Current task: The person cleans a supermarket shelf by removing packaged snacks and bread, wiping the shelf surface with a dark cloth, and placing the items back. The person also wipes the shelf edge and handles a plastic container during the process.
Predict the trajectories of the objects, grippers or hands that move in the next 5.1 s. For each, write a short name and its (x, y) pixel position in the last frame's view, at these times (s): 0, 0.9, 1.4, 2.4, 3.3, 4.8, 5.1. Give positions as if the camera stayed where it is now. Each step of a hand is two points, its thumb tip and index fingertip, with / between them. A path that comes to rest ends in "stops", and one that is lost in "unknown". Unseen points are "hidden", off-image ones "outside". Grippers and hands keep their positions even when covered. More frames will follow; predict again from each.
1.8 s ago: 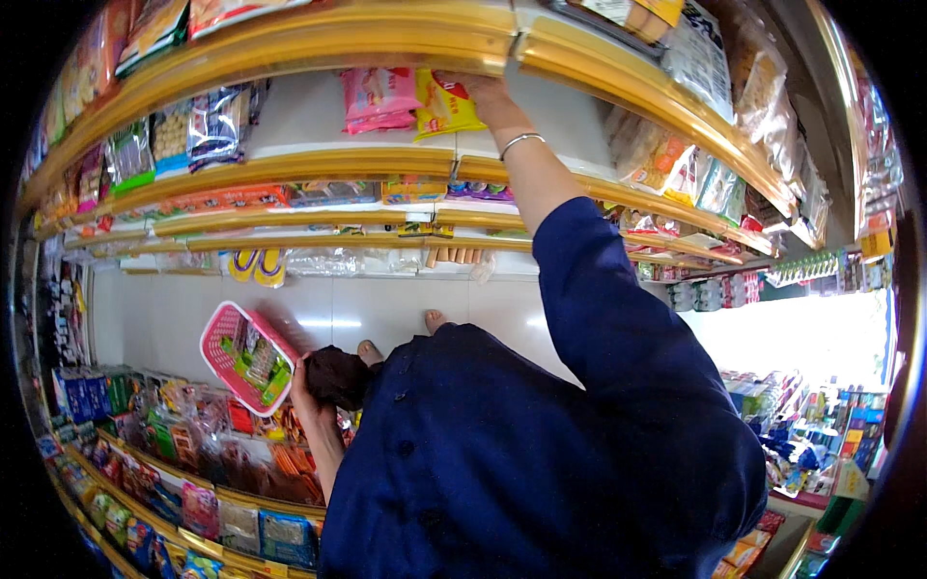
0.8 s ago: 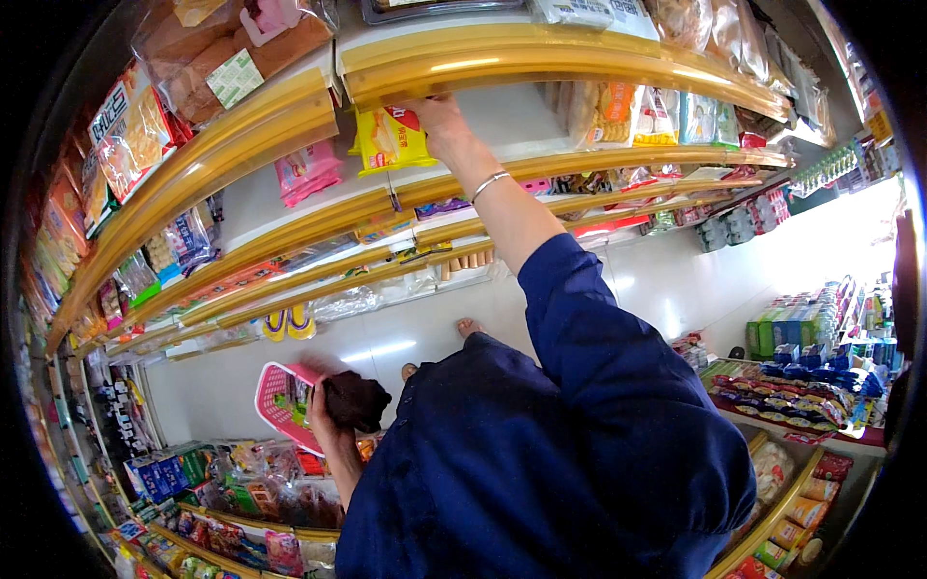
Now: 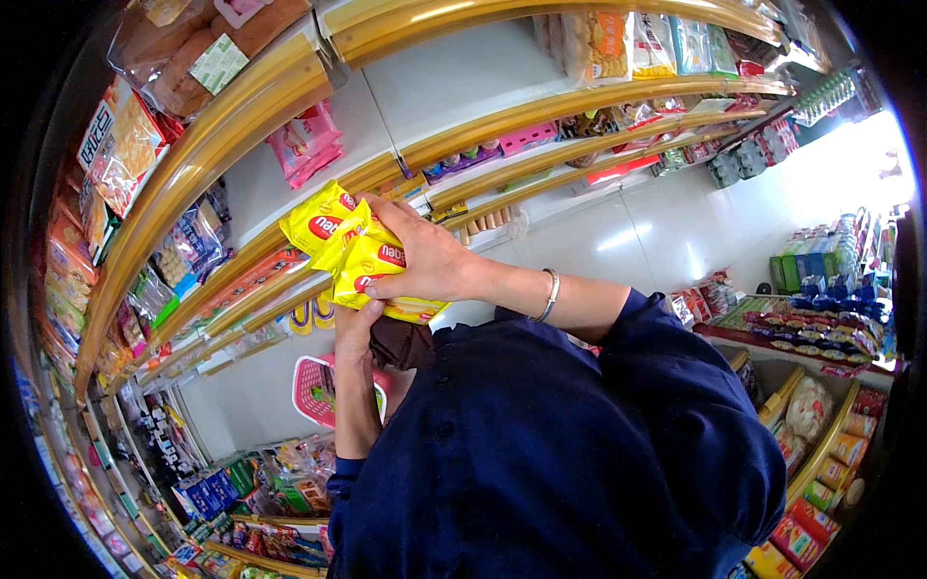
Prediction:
yellow Nabati wafer packs: (362, 253) (312, 306) (304, 353) (425, 362) (437, 367) (421, 355) (421, 348)
dark brown cloth: (401, 342) (374, 372) (510, 61) (509, 44) (455, 20) (374, 102) (410, 107)
left hand: (380, 298)/(357, 262) (303, 337)/(329, 302) (300, 379)/(299, 354) (431, 381)/(423, 370) (443, 386)/(436, 376) (431, 373)/(418, 363) (430, 370)/(415, 359)
right hand: (375, 291)/(369, 198) (375, 365)/(357, 341) (521, 63)/(529, 37) (480, 30)/(475, 19) (432, 11)/outside (377, 105)/(370, 92) (413, 134)/(382, 121)

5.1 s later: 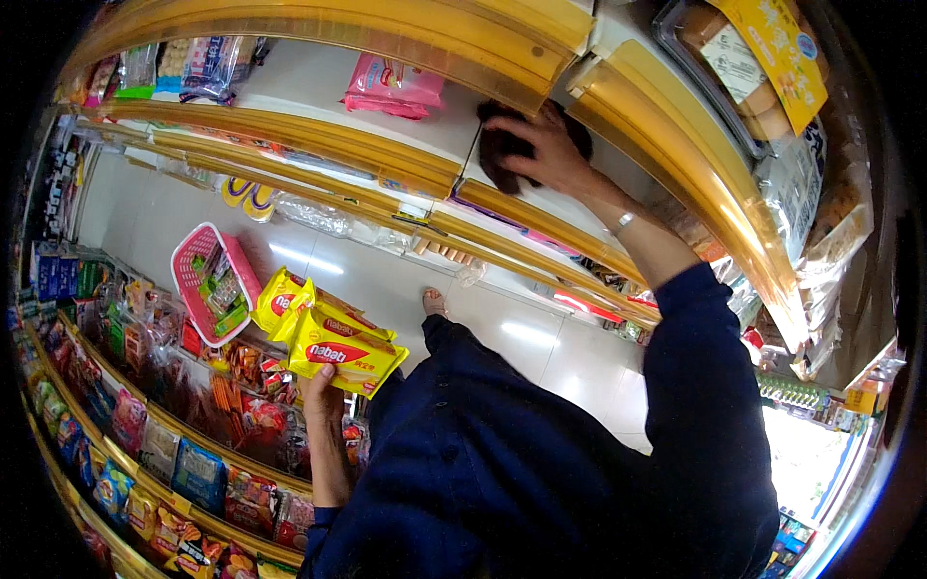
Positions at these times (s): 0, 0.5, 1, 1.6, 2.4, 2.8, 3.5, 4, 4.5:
yellow Nabati wafer packs: (330, 337) (324, 338) (328, 326) (327, 347) (318, 335) (332, 332) (603, 231) (619, 210) (643, 204)
dark brown cloth: (524, 142) (487, 139) (495, 118) (547, 109) (619, 194) (473, 112) (461, 118) stops
left hand: (326, 367)/(317, 339) (320, 365)/(310, 335) (321, 353)/(315, 324) (325, 368)/(320, 343) (315, 358)/(309, 332) (330, 359)/(320, 332) (607, 238)/(577, 185) (634, 212)/(628, 161) (643, 208)/(643, 174)
right hand: (502, 164)/(490, 125) (444, 142)/(460, 91) (452, 107)/(464, 77) (532, 87)/(543, 67) (602, 172)/(629, 153) (453, 105)/(475, 80) (631, 263)/(639, 195) (634, 214)/(648, 191) (637, 246)/(683, 215)

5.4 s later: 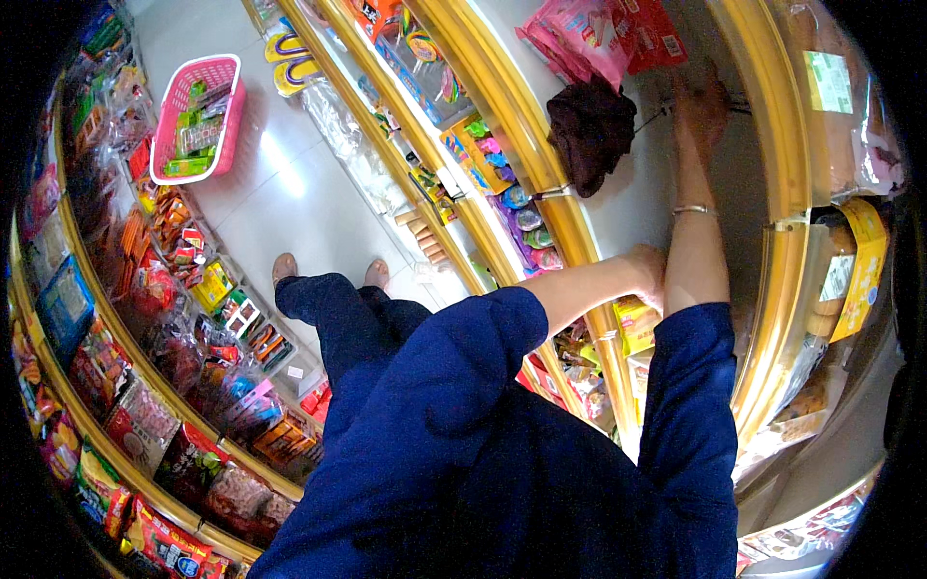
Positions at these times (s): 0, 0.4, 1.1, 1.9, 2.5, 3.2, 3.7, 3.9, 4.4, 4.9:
yellow Nabati wafer packs: (637, 321) (632, 327) (666, 303) (673, 306) (667, 306) (667, 307) (669, 311) (670, 311) (667, 307) (680, 323)
clear plastic holder with red label: (653, 36) (652, 35) (672, 130) (699, 235) (704, 244) (702, 231) (701, 228) (704, 226) (717, 233) (717, 233)
left hand: (668, 311)/(668, 285) (663, 321)/(667, 294) (666, 324)/(659, 294) (660, 323)/(665, 276) (661, 314)/(662, 277) (660, 317)/(668, 271) (661, 320)/(672, 262) (661, 320)/(672, 265) (653, 310)/(656, 263) (562, 3)/(544, 4)
right hand: (676, 70)/(707, 60) (678, 68)/(690, 67) (712, 199)/(709, 200) (734, 241)/(735, 239) (728, 255)/(730, 254) (726, 249)/(731, 249) (726, 242)/(733, 241) (727, 247)/(733, 245) (701, 232)/(711, 229) (615, 38)/(619, 36)

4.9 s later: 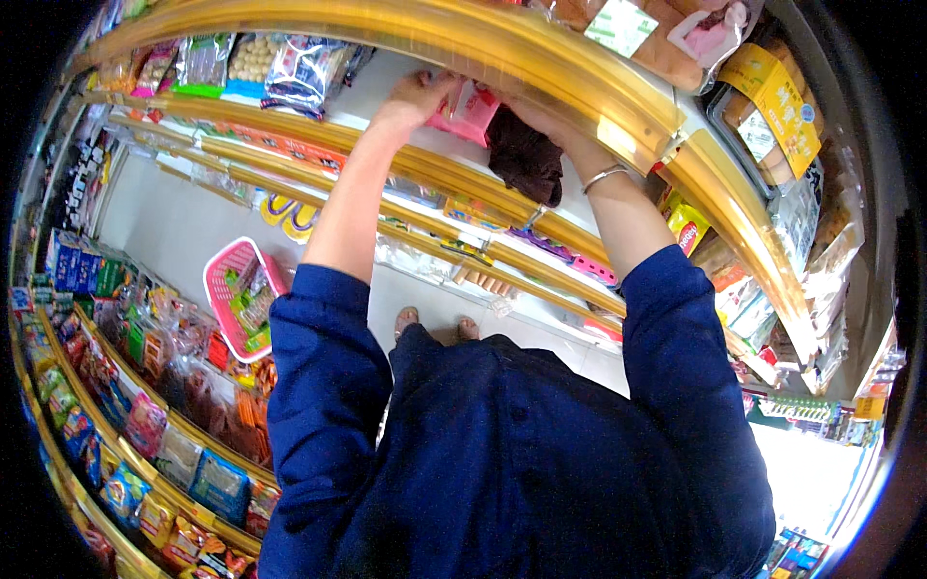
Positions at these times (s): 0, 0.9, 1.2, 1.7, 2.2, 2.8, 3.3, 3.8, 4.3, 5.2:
pink wafer packs: (466, 110) (629, 201) (624, 214) (632, 212) (645, 187) stops
left hand: (445, 78)/(436, 84) (627, 175)/(621, 152) (617, 189)/(620, 178) (635, 199)/(619, 182) (649, 217)/(643, 160) (564, 215)/(543, 176) (353, 396)/(348, 386) (155, 578)/(142, 573) unknown
right hand: (498, 71)/(501, 60) (656, 176)/(654, 165) (640, 195)/(645, 182) (645, 193)/(660, 180) (644, 211)/(677, 181) (607, 265)/(606, 237) (527, 340)/(519, 322) (434, 395)/(427, 375) (479, 442)/(479, 422) (494, 416)/(497, 401)

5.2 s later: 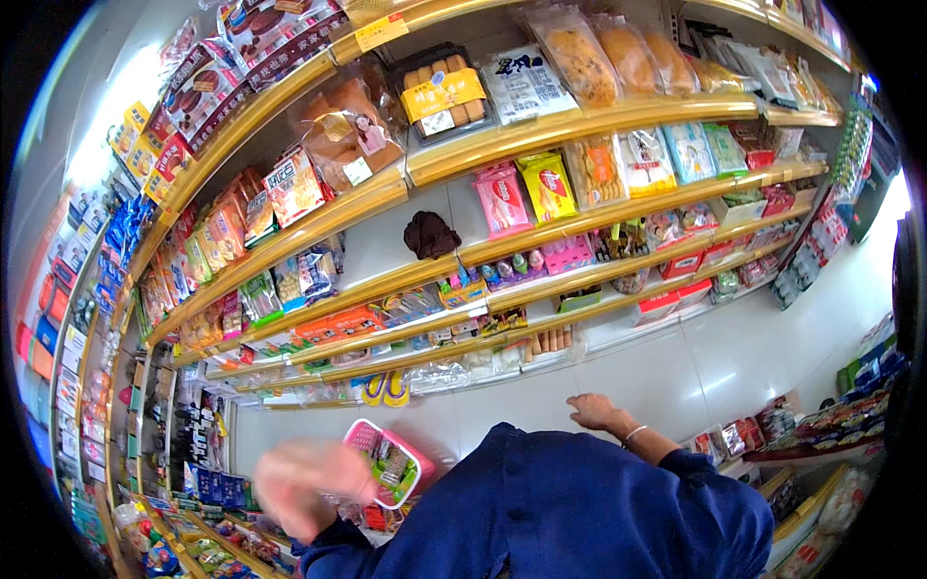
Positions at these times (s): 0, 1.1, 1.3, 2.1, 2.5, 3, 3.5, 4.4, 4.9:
dark brown cloth: (430, 234) (430, 234) (430, 234) (430, 238) (365, 252) (407, 200) (363, 223) (336, 380) (305, 324)
left hand: (326, 549)/(361, 494) (494, 480)/(495, 482) (482, 492)/(484, 493) (418, 504)/(421, 504) (450, 482)/(453, 483) (479, 465)/(484, 467) (497, 458)/(502, 461) (337, 388)/(339, 370) (317, 335)/(302, 322)
right hand: (569, 420)/(568, 409) (576, 428)/(569, 416) (559, 423)/(551, 410) (427, 240)/(429, 215) (360, 251)/(362, 230) (391, 196)/(402, 180) (344, 225)/(343, 211) (328, 369)/(324, 355) (346, 185)/(348, 192)

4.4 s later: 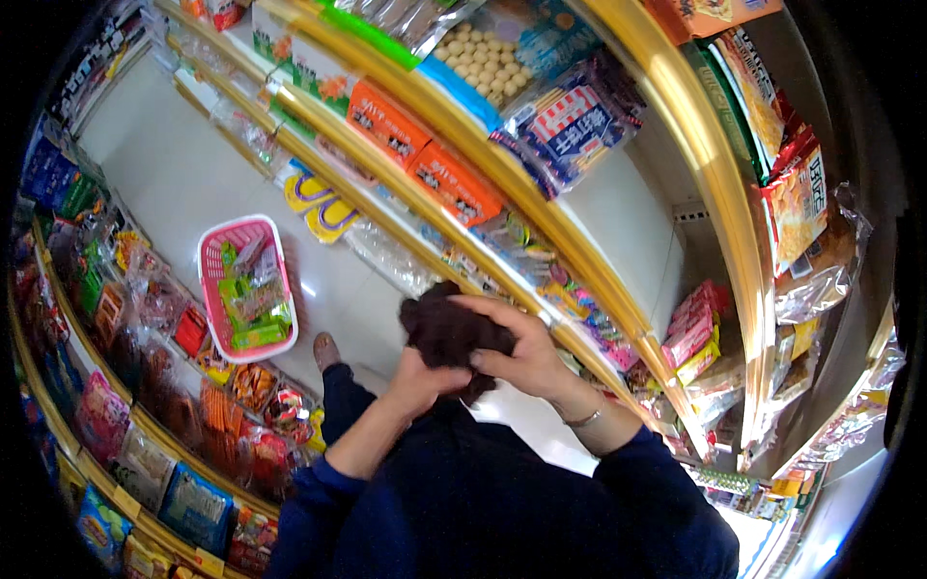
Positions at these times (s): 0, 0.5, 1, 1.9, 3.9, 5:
dark brown cloth: (455, 337) (559, 264) (583, 158) (650, 216) (258, 368) (282, 353)
dark blue soda cracker packs: (571, 130) (571, 130) (576, 102) (656, 172) (654, 221) (654, 221)
light blue bag of milk ball biscuits: (495, 61) (495, 61) (495, 61) (495, 61) (494, 54) (471, 64)
left hand: (464, 372)/(451, 302) (547, 296)/(548, 239) (578, 185)/(565, 149) (658, 228)/(651, 204) (260, 365)/(246, 346) (263, 352)/(267, 315)
right hand: (492, 347)/(483, 290) (671, 121)/(650, 111) unknown

